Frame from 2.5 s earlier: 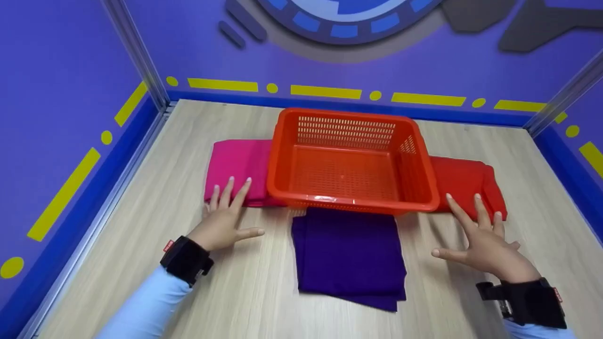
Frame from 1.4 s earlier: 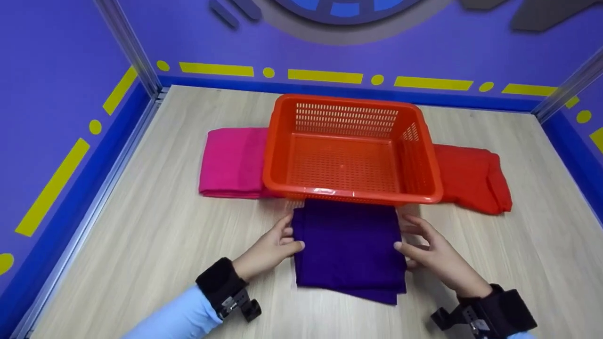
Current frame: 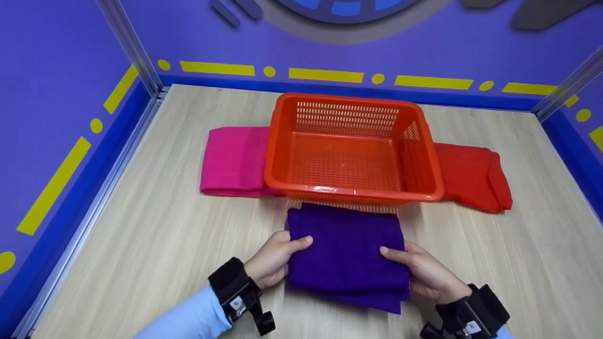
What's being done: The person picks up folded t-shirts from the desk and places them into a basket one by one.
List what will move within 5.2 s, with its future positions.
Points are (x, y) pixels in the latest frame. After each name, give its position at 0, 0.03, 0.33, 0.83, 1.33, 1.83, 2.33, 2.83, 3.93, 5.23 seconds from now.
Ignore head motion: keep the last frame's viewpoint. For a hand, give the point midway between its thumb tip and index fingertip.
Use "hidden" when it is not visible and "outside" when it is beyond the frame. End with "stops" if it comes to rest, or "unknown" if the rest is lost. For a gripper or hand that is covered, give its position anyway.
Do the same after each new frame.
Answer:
folded purple t-shirt: (347, 254) (347, 255) (352, 257) (361, 233) (360, 188) (359, 161) (350, 149) (350, 156) (348, 160) (342, 161)
left hand: (320, 241) (320, 242) (319, 241) (322, 217) (320, 182) (319, 156) (315, 143) (318, 150) (323, 160) (329, 167)
right hand: (379, 250) (379, 250) (385, 250) (402, 228) (404, 190) (395, 161) (385, 149) (379, 152) (378, 151) (416, 135)

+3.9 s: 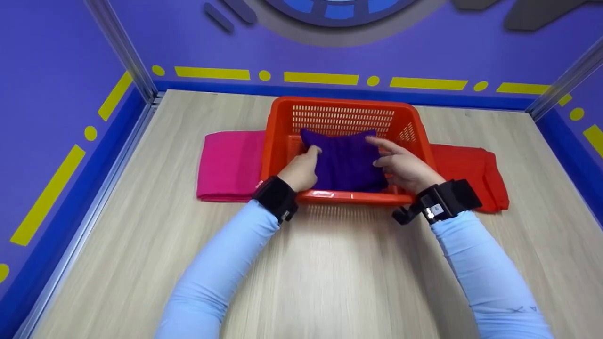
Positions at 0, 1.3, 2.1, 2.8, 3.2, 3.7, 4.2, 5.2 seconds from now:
folded pink t-shirt: (234, 166) (234, 166) (234, 166) (234, 166) (237, 166) (238, 173) (238, 198) (240, 241)
left hand: (320, 164) (326, 170) (311, 148) (256, 156) (259, 161) (260, 171) (257, 195) (260, 240)
right hand: (375, 154) (412, 137) (422, 147) stops

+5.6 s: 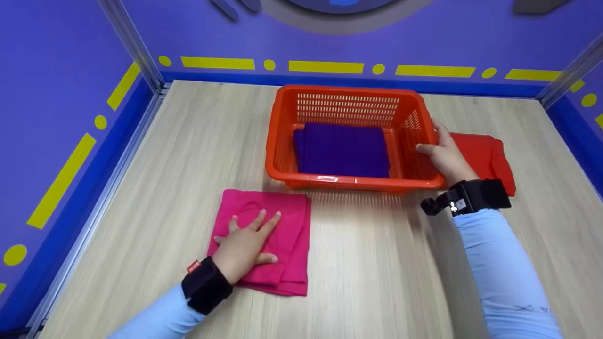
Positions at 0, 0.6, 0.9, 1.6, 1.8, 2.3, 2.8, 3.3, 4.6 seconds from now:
folded pink t-shirt: (261, 241) (293, 240) (310, 240) (338, 237) stops
left hand: (282, 240) (314, 240) (332, 240) (360, 237) (363, 236) (360, 237) (346, 234) (313, 208) (310, 224)

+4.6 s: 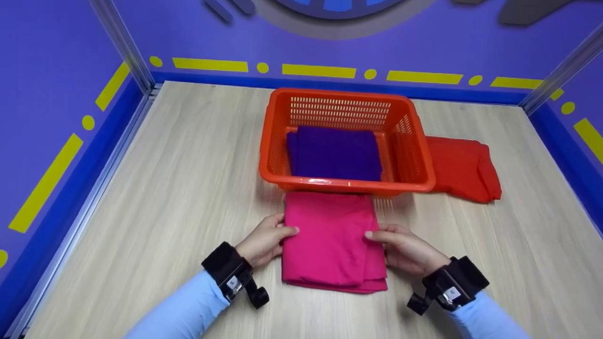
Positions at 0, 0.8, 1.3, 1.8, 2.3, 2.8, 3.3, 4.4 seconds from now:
folded pink t-shirt: (333, 242) (339, 244) (340, 247) (348, 244) (355, 222) (353, 175) (352, 146) (338, 149)
left hand: (303, 227) (310, 222) (308, 220) (311, 218) (318, 197) (312, 170) (309, 141) (309, 150)
right hand: (366, 239) (360, 237) (363, 239) (374, 232) (385, 211) (385, 170) (379, 146) (366, 145)

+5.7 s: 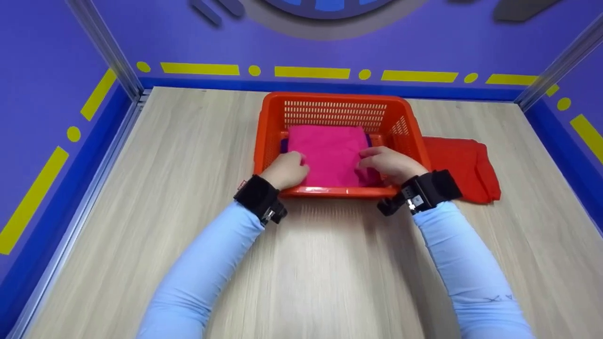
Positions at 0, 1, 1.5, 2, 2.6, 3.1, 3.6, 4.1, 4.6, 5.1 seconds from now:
folded red t-shirt: (461, 166) (461, 166) (461, 166) (461, 166) (455, 170) (460, 184) (467, 204) (465, 228) (447, 246) (410, 250)
left hand: (310, 166) (270, 141) stops
right hand: (360, 163) (375, 145) (433, 136) (420, 165) (422, 167) (431, 182) (437, 203) (431, 226) (414, 244) (377, 246)

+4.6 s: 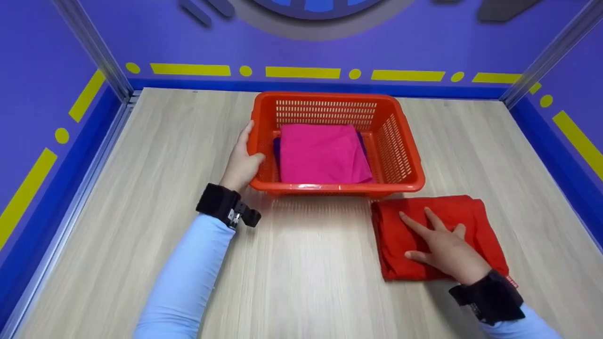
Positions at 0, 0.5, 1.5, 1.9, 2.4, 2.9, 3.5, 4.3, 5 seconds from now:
folded red t-shirt: (436, 238) (401, 244) (332, 242) (326, 240) stops
left hand: (260, 141) (260, 141) (261, 141) (261, 141) (258, 141) (259, 185) (270, 230) (300, 231) (295, 227)
right hand: (405, 239) (370, 242) (302, 243) (295, 240) (304, 243) (347, 233) (384, 234) (361, 237) (359, 238)

